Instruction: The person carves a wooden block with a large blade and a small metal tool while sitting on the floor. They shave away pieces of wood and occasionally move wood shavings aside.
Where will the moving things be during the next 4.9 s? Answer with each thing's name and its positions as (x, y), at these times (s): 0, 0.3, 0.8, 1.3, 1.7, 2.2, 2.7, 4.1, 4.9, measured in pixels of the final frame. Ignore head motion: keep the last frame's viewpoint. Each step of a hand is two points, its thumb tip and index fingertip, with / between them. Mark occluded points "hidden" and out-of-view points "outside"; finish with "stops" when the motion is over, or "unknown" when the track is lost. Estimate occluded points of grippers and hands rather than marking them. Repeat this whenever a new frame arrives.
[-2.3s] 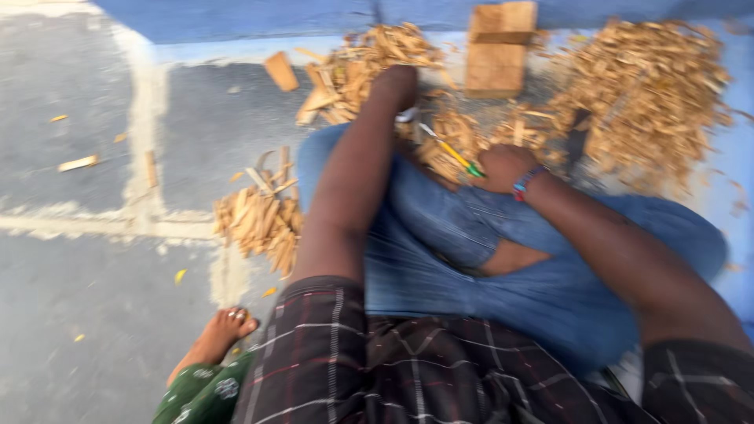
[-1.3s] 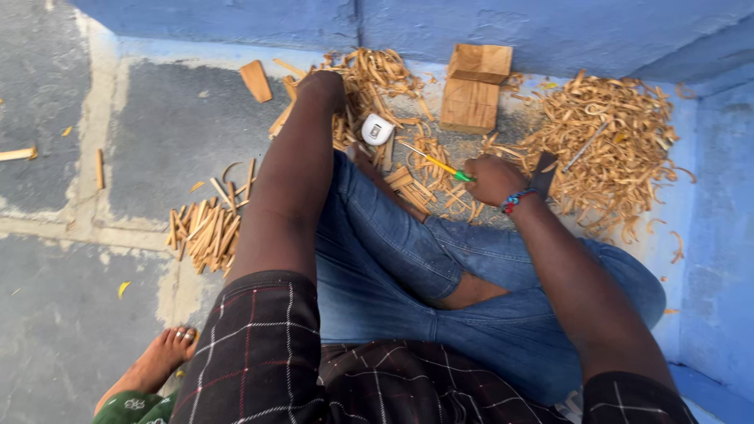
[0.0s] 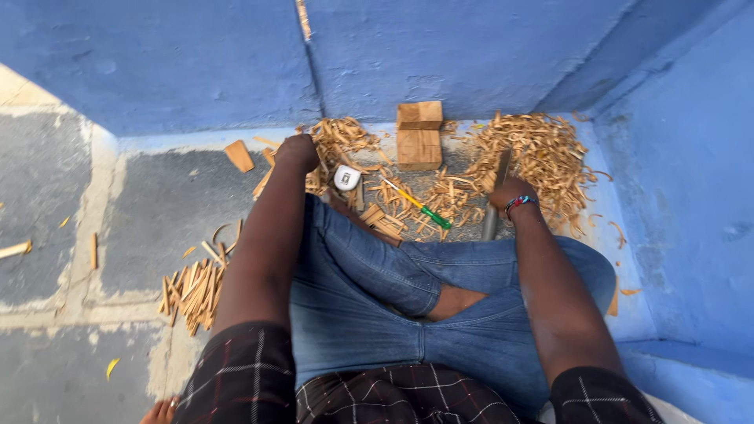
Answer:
green and yellow screwdriver: (418, 206) (418, 206) (415, 209) (493, 184) (485, 181) (476, 177) stops
wide flat chisel with grey handle: (497, 191) (533, 143) (551, 160) (543, 149) (513, 134) (430, 163) (423, 154) (424, 153) (395, 179)
thin wooden stick: hidden (392, 169) (404, 160) (417, 150) (429, 142) (381, 130) (385, 136) (395, 119) (367, 106)
left hand: (311, 158)/(308, 149) (384, 183)/(387, 168) (405, 201)/(418, 195) (484, 169)/(493, 164) (426, 146)/(430, 145) (380, 125)/(377, 106) (385, 142)/(386, 135) (392, 117)/(392, 110) (365, 103)/(371, 104)
right hand: (492, 195)/(499, 207) (524, 148)/(524, 147) (557, 150)/(549, 157) (537, 142)/(537, 143) (501, 140)/(503, 133) (412, 172)/(414, 170) (412, 179)/(415, 166) (415, 180)/(415, 162) (392, 201)/(388, 185)

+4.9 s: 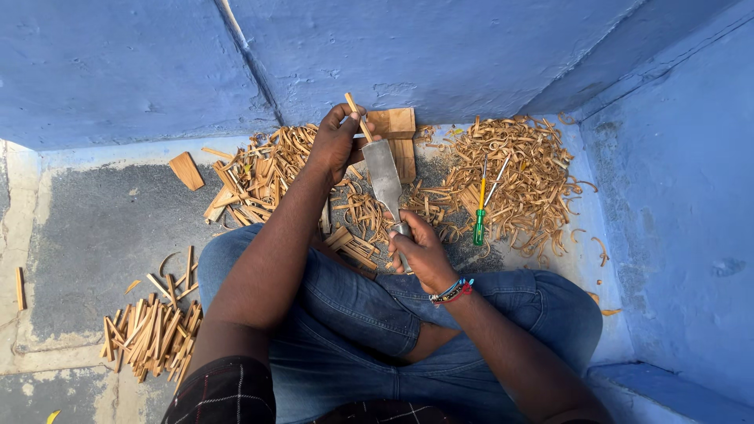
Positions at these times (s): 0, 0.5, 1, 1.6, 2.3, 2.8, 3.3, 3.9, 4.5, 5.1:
wide flat chisel with grey handle: (394, 206) (391, 210) (386, 205) (383, 206) (382, 205) (390, 201) (421, 172) (450, 180) (432, 195) (414, 192)
left hand: (356, 115)/(363, 114) (355, 115)/(358, 118) (361, 119)/(365, 123) (348, 115)/(354, 118) (350, 117)/(356, 122) (365, 127)/(369, 135) (351, 134)/(357, 133) (387, 152)/(385, 150) (391, 163)/(394, 154) (384, 171)/(386, 154)
right hand: (391, 236)/(386, 214) (391, 239)/(383, 219) (387, 232)/(378, 215) (386, 231)/(376, 216) (387, 230)/(376, 216) (391, 225)/(382, 209) (411, 204)/(410, 183) (438, 187)/(437, 184) (424, 214)/(426, 204) (405, 210)/(405, 200)

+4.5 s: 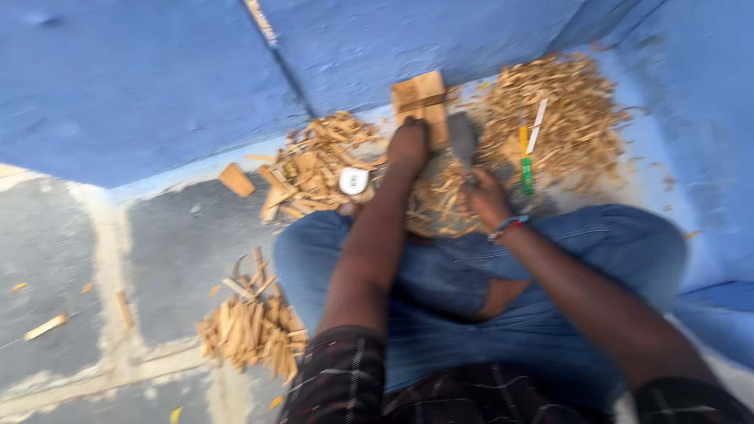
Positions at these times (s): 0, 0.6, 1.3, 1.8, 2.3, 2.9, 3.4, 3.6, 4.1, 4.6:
wide flat chisel with grey handle: (467, 165) (449, 165) (448, 175) (448, 188) (442, 188) (436, 181) (425, 156) (425, 158) (471, 148) (452, 173)
left hand: (420, 141)/(421, 132) (414, 150)/(413, 133) (417, 149)/(417, 130) (410, 150)/(418, 131) (412, 149)/(418, 130) (414, 145)/(419, 129) (414, 152)/(416, 124) (417, 152)/(414, 116) (411, 153)/(396, 117) (419, 152)/(424, 139)
right hand: (462, 185)/(463, 174) (443, 184)/(440, 175) (442, 187)/(440, 184) (448, 201)/(448, 193) (443, 202)/(443, 195) (437, 193)/(431, 189) (424, 165)/(422, 161) (422, 164)/(417, 166) (473, 161)/(460, 160) (453, 180)/(443, 182)

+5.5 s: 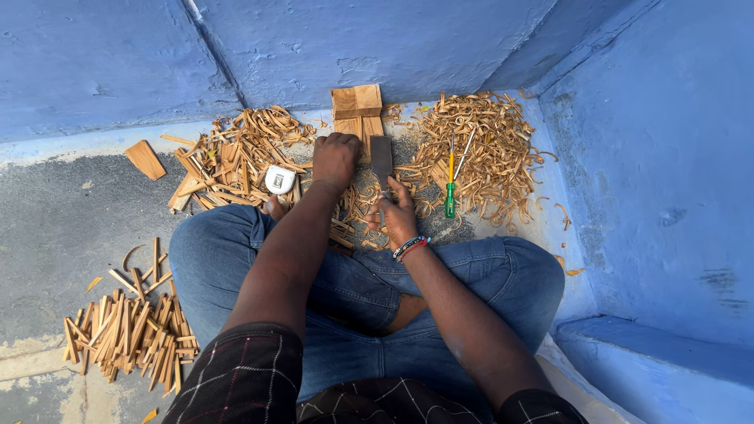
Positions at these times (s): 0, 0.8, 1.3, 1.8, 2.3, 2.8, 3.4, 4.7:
wide flat chisel with grey handle: (384, 184) (384, 194) (377, 196) (377, 193) (374, 186) (369, 175) (362, 165) (377, 192)
right hand: (380, 199)/(389, 179) (377, 205)/(388, 188) (374, 215)/(381, 195) (376, 211)/(381, 192) (375, 206)/(379, 187) (371, 187)/(374, 170) (362, 177)/(367, 161) (377, 206)/(382, 192)

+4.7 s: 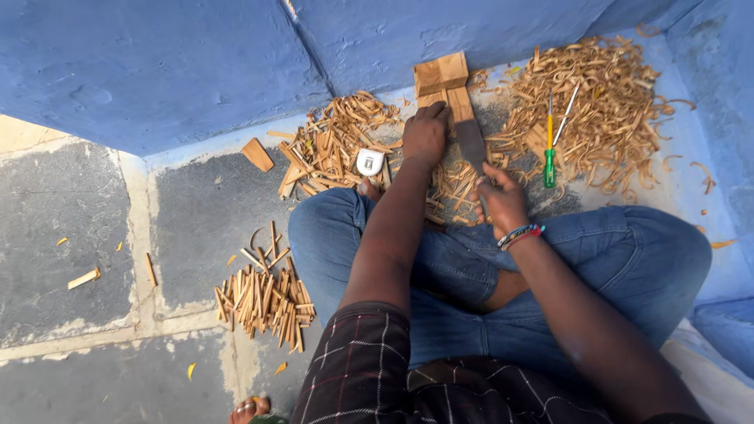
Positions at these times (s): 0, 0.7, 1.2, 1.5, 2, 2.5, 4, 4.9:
wide flat chisel with grey handle: (477, 166) (461, 161) (453, 150) (450, 141) (447, 130) (489, 144) (460, 160) (446, 142)
left hand: (441, 125)/(447, 108) (439, 134)/(446, 109) (444, 128)/(445, 111) (445, 129)/(445, 111) (442, 124)/(444, 93) (441, 131)/(451, 118) (447, 139)/(449, 121) (442, 129)/(441, 99)
right hand: (477, 181)/(481, 165) (464, 173)/(465, 159) (453, 155)/(454, 144) (450, 149)/(450, 137) (447, 139)/(448, 126) (488, 157)/(491, 138) (462, 171)/(463, 158) (448, 150)/(449, 141)

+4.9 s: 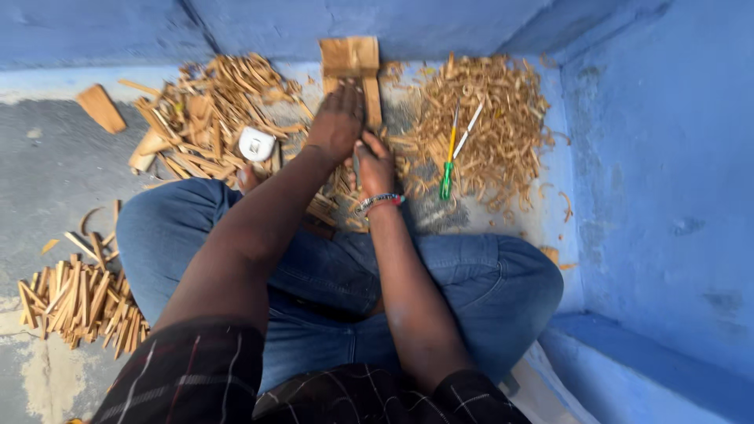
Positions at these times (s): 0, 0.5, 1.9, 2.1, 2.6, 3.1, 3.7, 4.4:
wide flat chisel with grey handle: (357, 135) (397, 122) (403, 151) (399, 150) (407, 122) (400, 122) (398, 120) (420, 124)
left hand: (355, 121)/(358, 88) (349, 120)/(346, 88) (351, 120)/(356, 103) (347, 123)/(352, 104) (348, 125)/(350, 108) stops
right hand: (358, 146)/(361, 135) (391, 142)/(401, 125) (401, 159)/(405, 150) (396, 158)/(401, 147) (404, 131)/(410, 119) (401, 127)/(405, 116) (399, 128)/(403, 116) (415, 130)/(423, 121)

